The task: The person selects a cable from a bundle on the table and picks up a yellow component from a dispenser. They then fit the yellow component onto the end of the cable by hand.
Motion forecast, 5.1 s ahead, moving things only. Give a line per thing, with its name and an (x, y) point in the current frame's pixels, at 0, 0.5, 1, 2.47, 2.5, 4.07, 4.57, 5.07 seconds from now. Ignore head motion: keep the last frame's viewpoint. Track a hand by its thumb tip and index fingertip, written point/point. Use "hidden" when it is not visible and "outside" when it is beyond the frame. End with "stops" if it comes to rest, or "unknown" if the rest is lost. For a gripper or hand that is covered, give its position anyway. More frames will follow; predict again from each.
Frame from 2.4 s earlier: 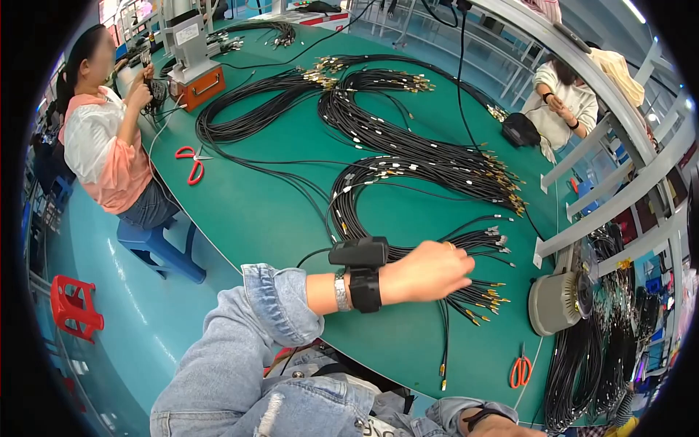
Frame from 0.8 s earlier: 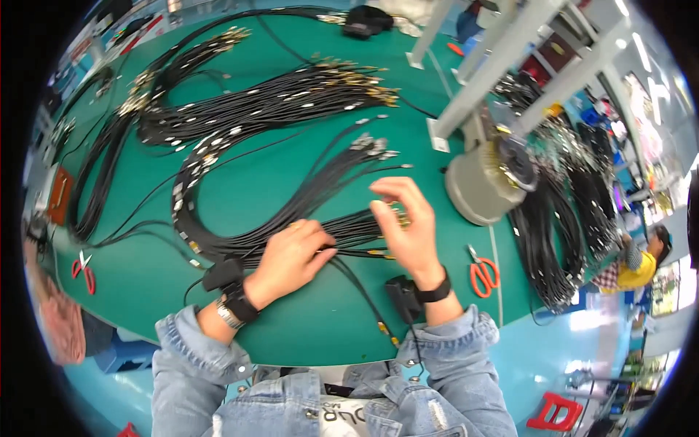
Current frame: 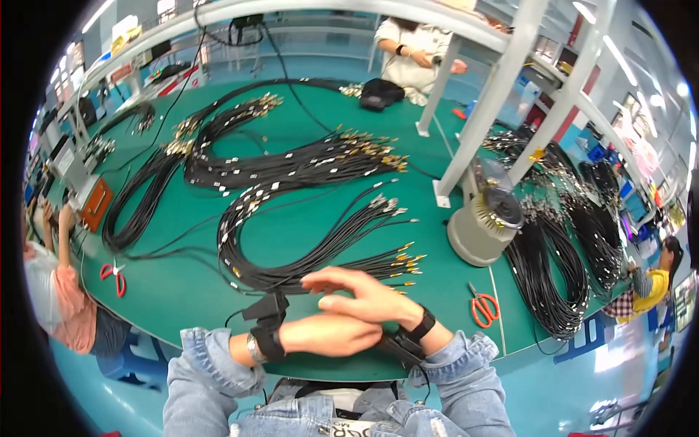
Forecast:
left hand: (379, 344)/(374, 335) (399, 306)/(398, 339) (372, 229)/(372, 252) (297, 296)/(300, 262) (296, 295)/(298, 261) (385, 334)/(384, 320) (390, 327)/(386, 315) (379, 294)/(370, 285)
right hand: (326, 304)/(307, 281) (323, 330)/(290, 289) (302, 325)/(297, 283) (380, 313)/(381, 286) (380, 312)/(381, 286) unknown

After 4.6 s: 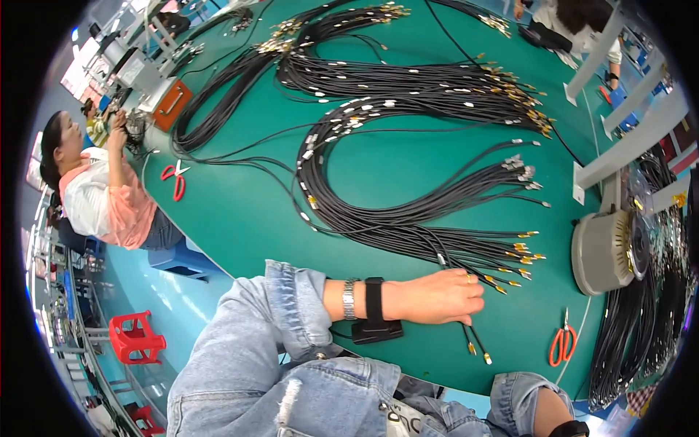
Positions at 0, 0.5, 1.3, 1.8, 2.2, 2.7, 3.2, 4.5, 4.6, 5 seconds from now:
yellow tape piece: hidden hidden (621, 275) (623, 268) (640, 282) (610, 272) (592, 271) (579, 272) stops
left hand: (466, 325)/(468, 309) (473, 285)/(468, 269) (432, 216)/(437, 196) (437, 214)/(442, 195) (456, 268)/(464, 255) (466, 286)/(468, 276) (474, 237)/(482, 225) (477, 316)/(485, 310) (477, 316)/(484, 310) (467, 321)/(475, 319)

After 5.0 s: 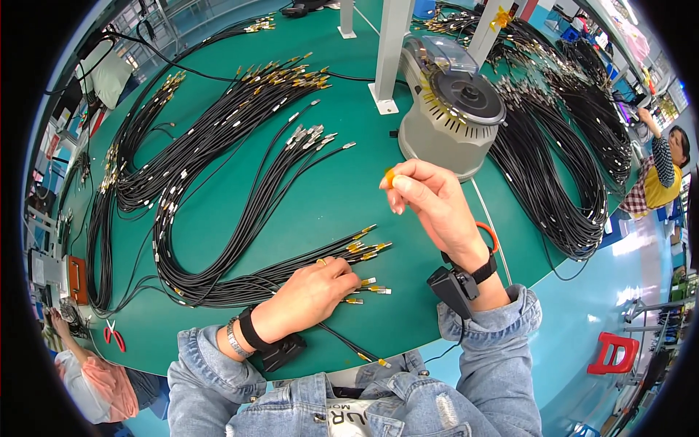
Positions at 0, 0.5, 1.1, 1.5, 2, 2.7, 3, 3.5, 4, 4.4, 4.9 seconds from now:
yellow tape piece: (390, 176) (392, 175) (363, 266) (359, 258) (360, 259) (361, 258) (360, 258) (365, 257) (357, 254) (353, 251) (356, 256)
black cable with metal connector: (358, 288) (350, 265) (336, 260) (336, 262) (338, 264) (339, 265) (339, 266) (344, 260) (350, 256) (347, 257) (334, 263)
left hand: (347, 293)/(352, 286) (336, 276)/(337, 267) (349, 262)/(348, 252) (349, 262)/(348, 252) (350, 263)/(349, 254) (350, 264)/(349, 255) (350, 265)/(349, 256) (345, 268)/(356, 251) (340, 263)/(348, 248) (341, 260)/(345, 245) (344, 259)/(341, 254)
right hand: (397, 181)/(384, 187) (398, 182)/(389, 183) (365, 271)/(360, 273) (362, 261)/(358, 262) (362, 265)/(360, 266) (362, 263)/(361, 266) (363, 263)/(361, 268) (361, 264)/(360, 266) (361, 266)/(356, 262) (362, 264)/(355, 255) (356, 266)/(355, 265)

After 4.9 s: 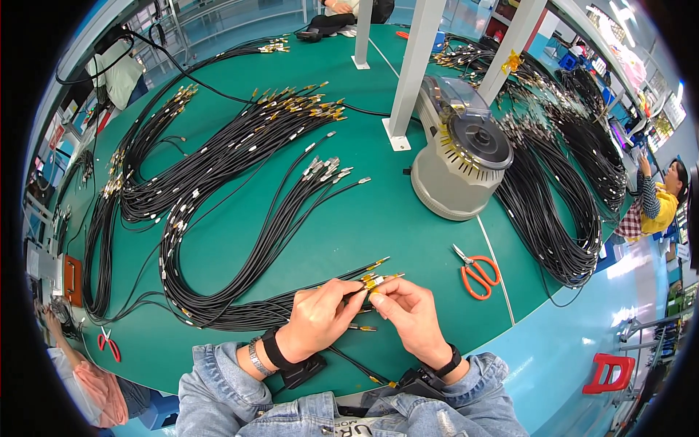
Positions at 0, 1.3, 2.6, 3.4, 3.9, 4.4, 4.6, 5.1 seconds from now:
yellow tape piece: hidden hidden (472, 165) (418, 238) (391, 273) stops
black cable with metal connector: hidden hidden hidden (347, 238) (381, 267) (372, 275) stops
left hand: (362, 291)/(360, 286) (364, 298)/(363, 309) (289, 241)/(282, 235) (354, 249)/(352, 227) (379, 273)/(380, 265) (376, 278)/(376, 263) stops
right hand: (374, 298)/(372, 297) (374, 296)/(377, 292) (481, 169)/(470, 177) (424, 242)/(420, 250) (394, 279)/(392, 284) stops

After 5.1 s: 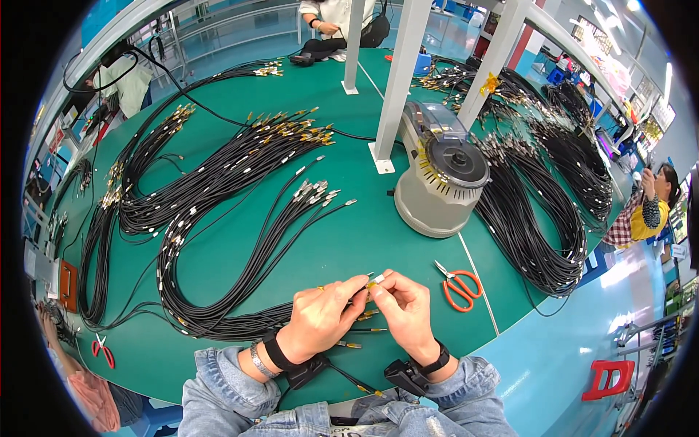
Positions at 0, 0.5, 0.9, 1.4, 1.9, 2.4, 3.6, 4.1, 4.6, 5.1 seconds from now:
black cable with metal connector: (356, 293) (371, 288) (362, 291) (355, 290) (354, 288) (358, 289) (358, 295) stops
left hand: (360, 293)/(361, 279) (361, 293)/(370, 283) (360, 290)/(365, 279) (361, 296)/(362, 283) (359, 292)/(361, 280) (360, 294)/(363, 281) (357, 294)/(356, 297) stops

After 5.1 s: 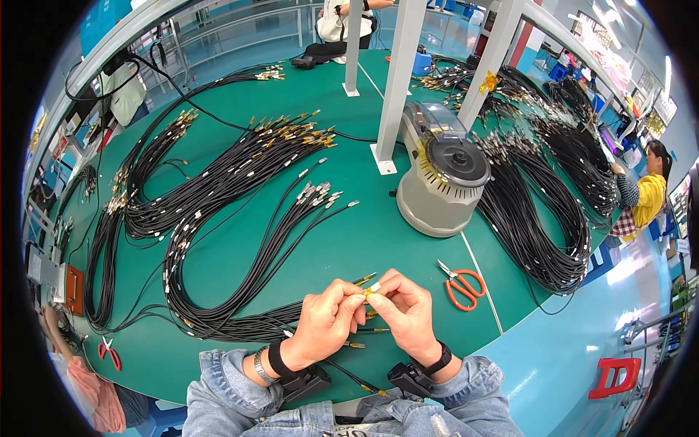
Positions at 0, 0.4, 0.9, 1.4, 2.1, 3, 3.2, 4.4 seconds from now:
yellow tape piece: (367, 293) (370, 294) (372, 292) (386, 296) (394, 313) hidden hidden hidden
yellow tape piece: hidden hidden hidden hidden (442, 180) (382, 274) (381, 278) (378, 278)
black cable with metal connector: (362, 296) (365, 298) (365, 296) (372, 302) (371, 320) hidden hidden hidden
black cable with metal connector: hidden hidden hidden hidden hidden (348, 268) (354, 280) (358, 285)
left hand: (361, 296)/(360, 299) (361, 293)/(364, 311) (367, 290)/(370, 310) (367, 293)/(359, 282) (294, 248)/(290, 243) (363, 272)/(362, 258) (367, 282)/(369, 269) (367, 285)/(368, 275)
right hand: (372, 299)/(373, 297) (374, 299)/(371, 288) (378, 291)/(370, 287) (418, 253)/(404, 252) (453, 182)/(443, 187) (382, 283)/(384, 286) (378, 290)/(380, 290) (380, 284)/(382, 288)

